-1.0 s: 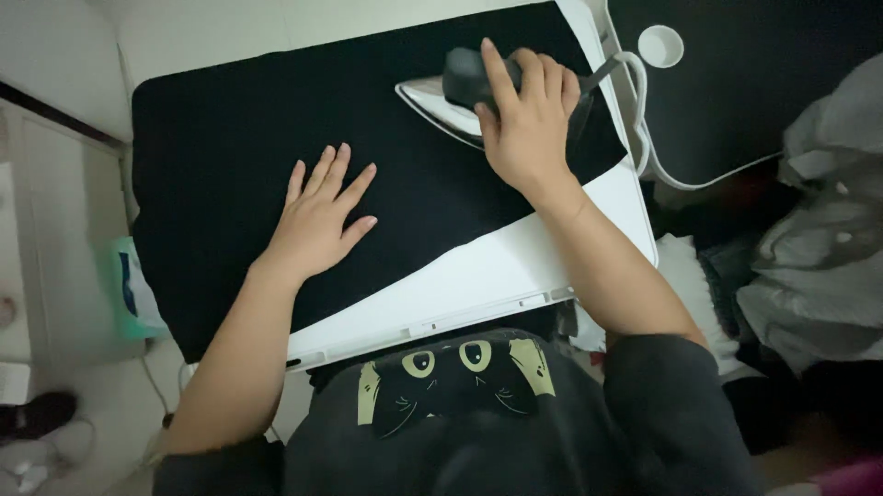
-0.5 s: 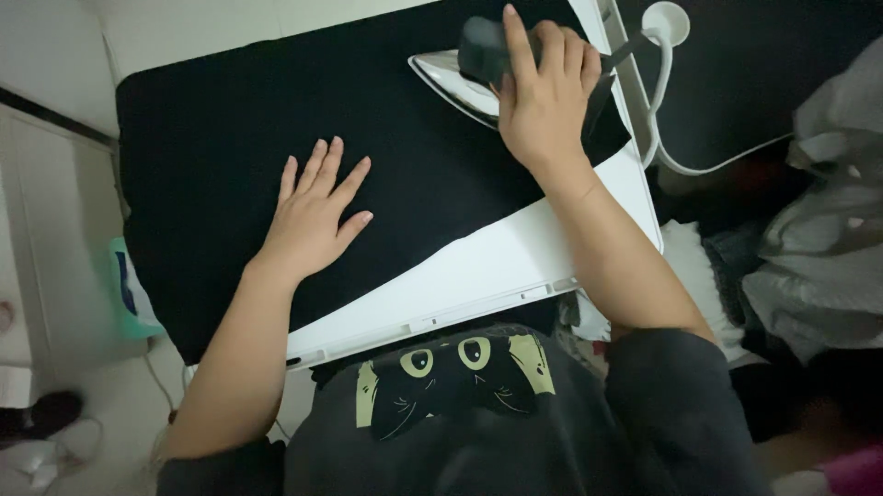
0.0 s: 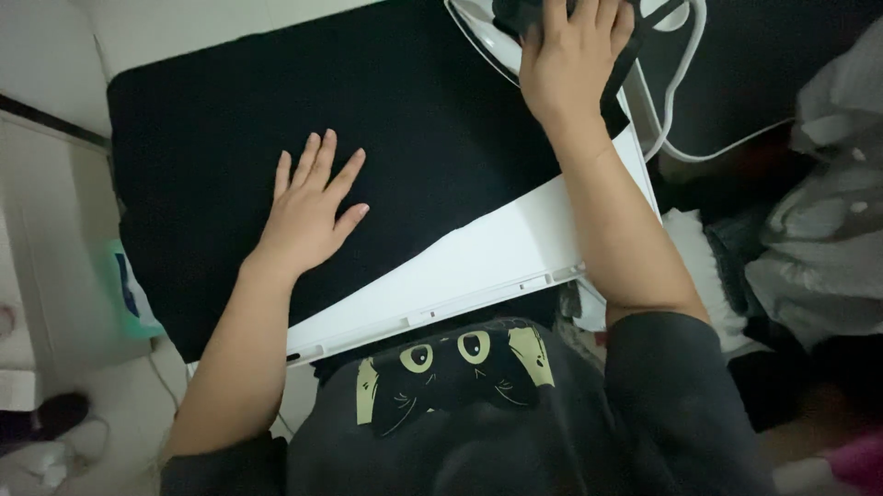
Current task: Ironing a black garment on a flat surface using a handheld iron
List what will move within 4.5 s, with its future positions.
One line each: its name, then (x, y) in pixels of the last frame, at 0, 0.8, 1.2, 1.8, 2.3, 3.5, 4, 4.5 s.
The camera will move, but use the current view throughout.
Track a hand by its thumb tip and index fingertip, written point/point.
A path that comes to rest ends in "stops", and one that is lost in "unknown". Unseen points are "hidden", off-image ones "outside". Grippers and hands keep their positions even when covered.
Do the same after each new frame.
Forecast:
dark gray and chrome clothes iron: (535, 28) (487, 74) (476, 81) (468, 105) (474, 130) hidden hidden hidden
left hand: (363, 205)/(361, 151) (302, 162)/(272, 117) (306, 163)/(276, 115) (308, 163)/(276, 113) (308, 164)/(275, 114) (306, 169)/(272, 118) (329, 197)/(327, 177) (389, 283)/(393, 240)
right hand: (540, 27)/outside (497, 41)/(488, 25) (487, 48)/(478, 33) (480, 69)/(459, 50) (485, 100)/(461, 99) unknown

